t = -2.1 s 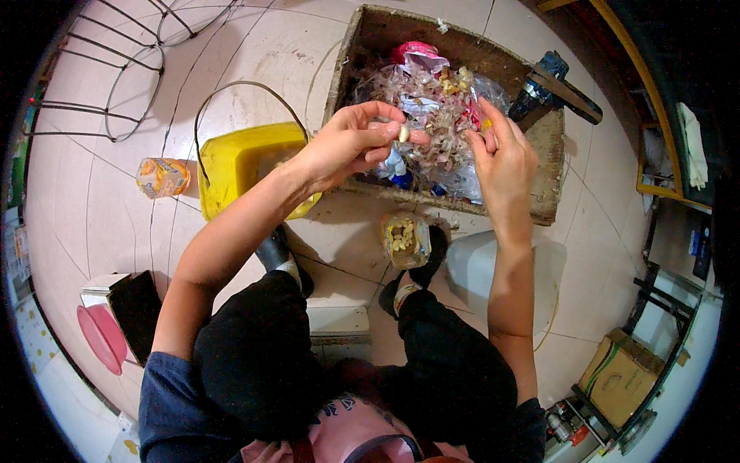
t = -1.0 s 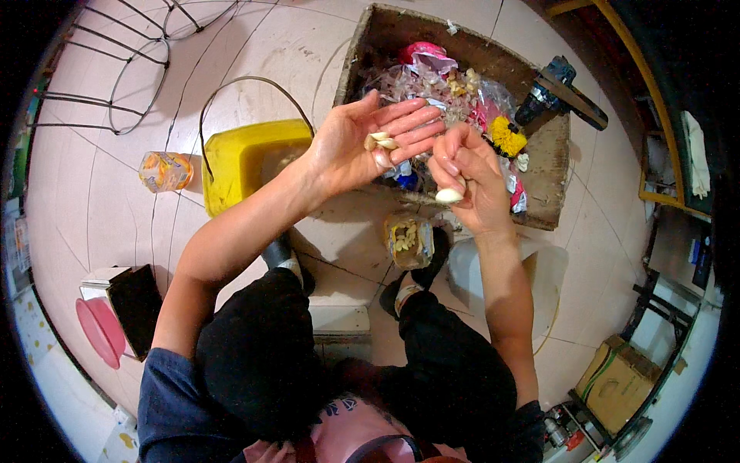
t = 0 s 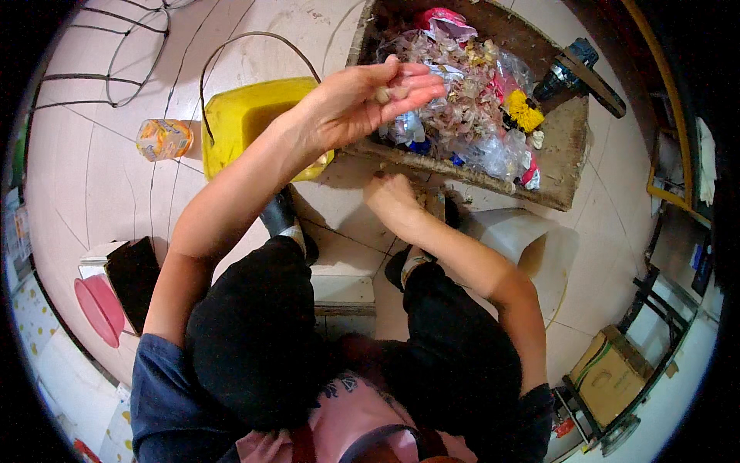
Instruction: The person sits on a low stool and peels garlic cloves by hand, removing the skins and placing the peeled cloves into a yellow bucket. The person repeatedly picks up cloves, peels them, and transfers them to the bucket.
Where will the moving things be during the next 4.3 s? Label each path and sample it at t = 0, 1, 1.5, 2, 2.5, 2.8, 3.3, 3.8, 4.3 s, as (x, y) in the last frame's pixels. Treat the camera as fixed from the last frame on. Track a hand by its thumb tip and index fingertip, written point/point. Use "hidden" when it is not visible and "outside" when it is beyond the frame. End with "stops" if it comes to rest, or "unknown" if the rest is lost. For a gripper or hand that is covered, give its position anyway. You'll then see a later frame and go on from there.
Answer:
handful of garlic cloves: (391, 94) (336, 98) hidden hidden hidden hidden hidden (287, 117) (413, 91)
left hand: (390, 55)/(420, 68) (331, 46)/(378, 70) (300, 143)/(300, 135) (320, 166)/(317, 166) (291, 140)/(289, 138) (290, 130)/(293, 131) (275, 149)/(277, 148) (302, 103)/(313, 108) (437, 79)/(440, 93)
right hand: (375, 199)/(378, 196) (368, 200)/(374, 204) (417, 211)/(415, 208) (429, 202)/(429, 197) (432, 206)/(430, 202) (428, 209)/(428, 204) (429, 210)/(427, 203) (422, 203)/(421, 192) (457, 106)/(457, 93)

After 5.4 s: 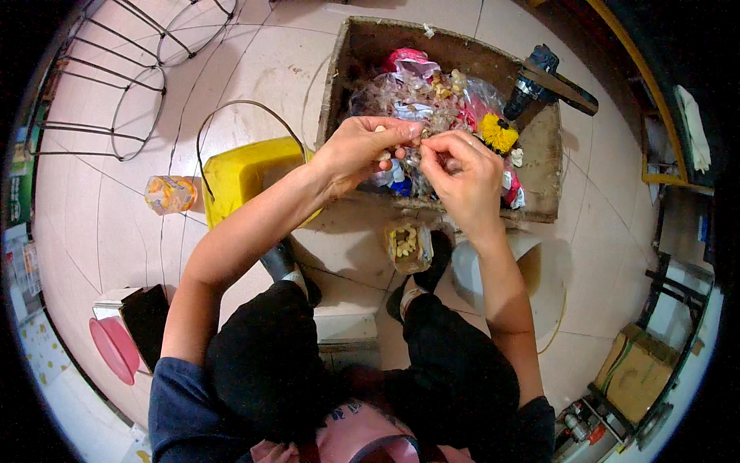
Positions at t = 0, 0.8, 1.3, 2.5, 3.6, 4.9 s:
garlic clove: (416, 138) (416, 138) (426, 136) (407, 125) (469, 153) (460, 158)
right hand: (426, 153)/(433, 150) (429, 152)/(431, 147) (428, 150)/(436, 154) (453, 142)/(470, 126) (426, 148)/(429, 135) (426, 145)/(431, 157)

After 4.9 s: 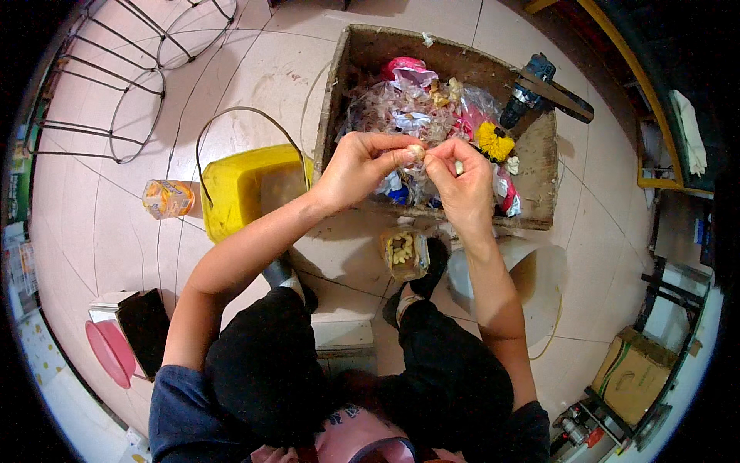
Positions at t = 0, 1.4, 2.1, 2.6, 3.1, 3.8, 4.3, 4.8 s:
garlic clove: (458, 168) (478, 163) (466, 170) (460, 172) (453, 175) hidden hidden hidden
garlic clove: (416, 152) (415, 153) (420, 152) (417, 163) (448, 150) (447, 167) hidden hidden
left hand: (413, 153)/(418, 146) (409, 154)/(417, 152) (409, 152)/(420, 142) (411, 149)/(412, 148) (390, 121)/(402, 124) (400, 137)/(411, 159) (412, 145)/(404, 156) (404, 161)/(400, 167)
right hand: (425, 155)/(429, 166) (439, 159)/(446, 143) (427, 163)/(435, 155) (427, 157)/(426, 153) (444, 152)/(442, 142) (408, 164)/(422, 155) (420, 160)/(417, 164) (412, 164)/(407, 166)

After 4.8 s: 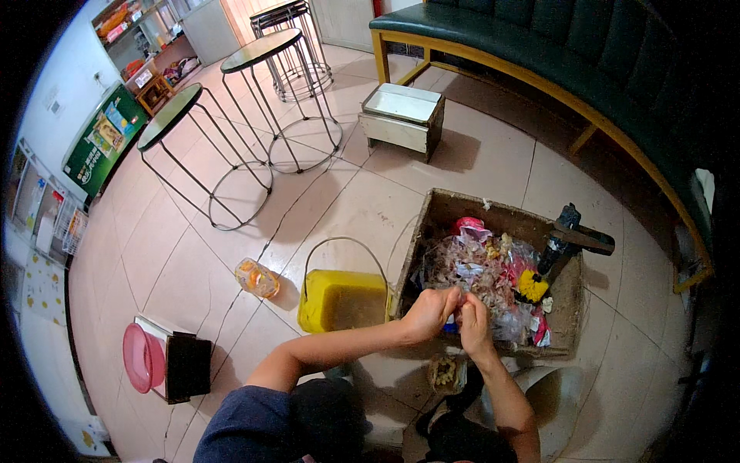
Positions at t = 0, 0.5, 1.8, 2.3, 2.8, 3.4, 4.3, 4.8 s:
left hand: (458, 299)/(454, 304) (461, 291)/(465, 294) (462, 294)/(465, 293) (463, 301)/(463, 305) (457, 292)/(458, 291) (463, 300)/(473, 305) (459, 293)/(466, 299) (461, 294)/(473, 286)
right hand: (463, 302)/(459, 304) (475, 298)/(481, 297) (473, 302)/(478, 296) (473, 303)/(481, 301) (469, 304)/(473, 299) (491, 290)/(498, 283) (470, 308)/(477, 310) (476, 303)/(483, 296)

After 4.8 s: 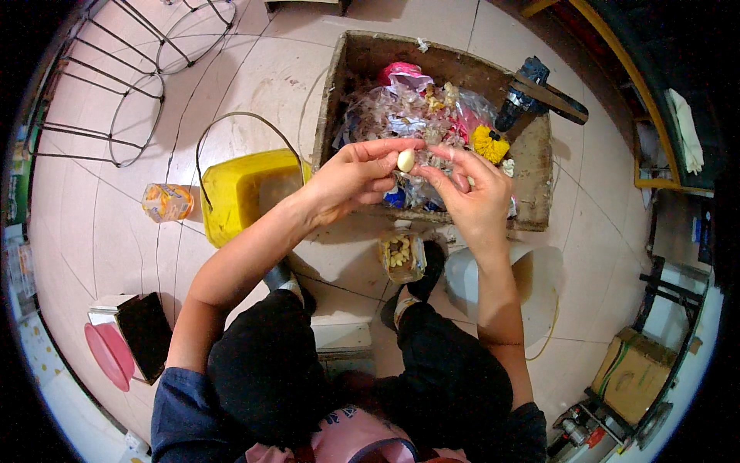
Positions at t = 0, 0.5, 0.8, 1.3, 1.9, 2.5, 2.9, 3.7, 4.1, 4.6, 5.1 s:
left hand: (405, 157)/(419, 144) (404, 155)/(410, 157) (410, 162)/(412, 155) (406, 160)/(410, 148) (409, 166)/(412, 153) (403, 167)/(409, 154) (407, 169)/(410, 156) (411, 170)/(411, 159) (402, 148)/(409, 149) stops
right hand: (428, 169)/(437, 157) (421, 165)/(422, 162) (424, 168)/(434, 167) (425, 167)/(428, 161) (424, 169)/(428, 166) (442, 171)/(441, 162) (427, 174)/(435, 178) (425, 175)/(436, 175) (440, 168)/(446, 164) (425, 159)/(427, 156) (424, 177)/(429, 171)

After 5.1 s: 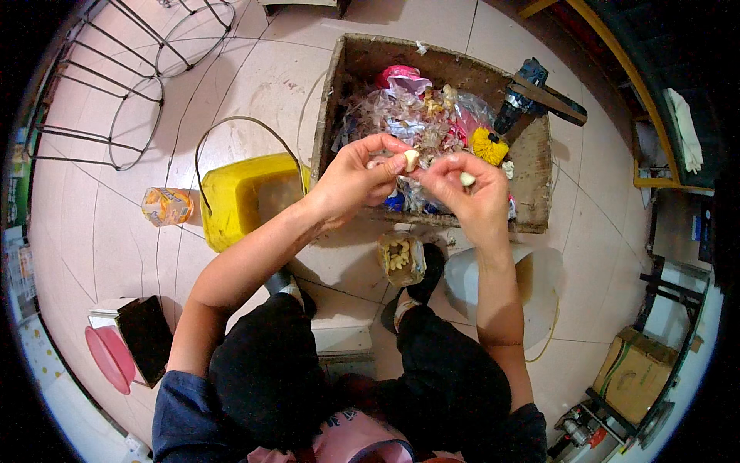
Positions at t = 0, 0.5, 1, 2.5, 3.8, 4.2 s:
plump garlic clove: (410, 160) (411, 164) (405, 150) (452, 194) hidden hidden
left hand: (404, 159)/(408, 155) (408, 161)/(411, 159) (395, 148)/(402, 152) (392, 149)/(403, 160) (402, 168)/(404, 157) (408, 170)/(407, 162)
right hand: (422, 180)/(427, 174) (421, 166)/(430, 159) (452, 159)/(459, 153) (417, 177)/(420, 168) (410, 177)/(414, 180) (407, 176)/(413, 178)

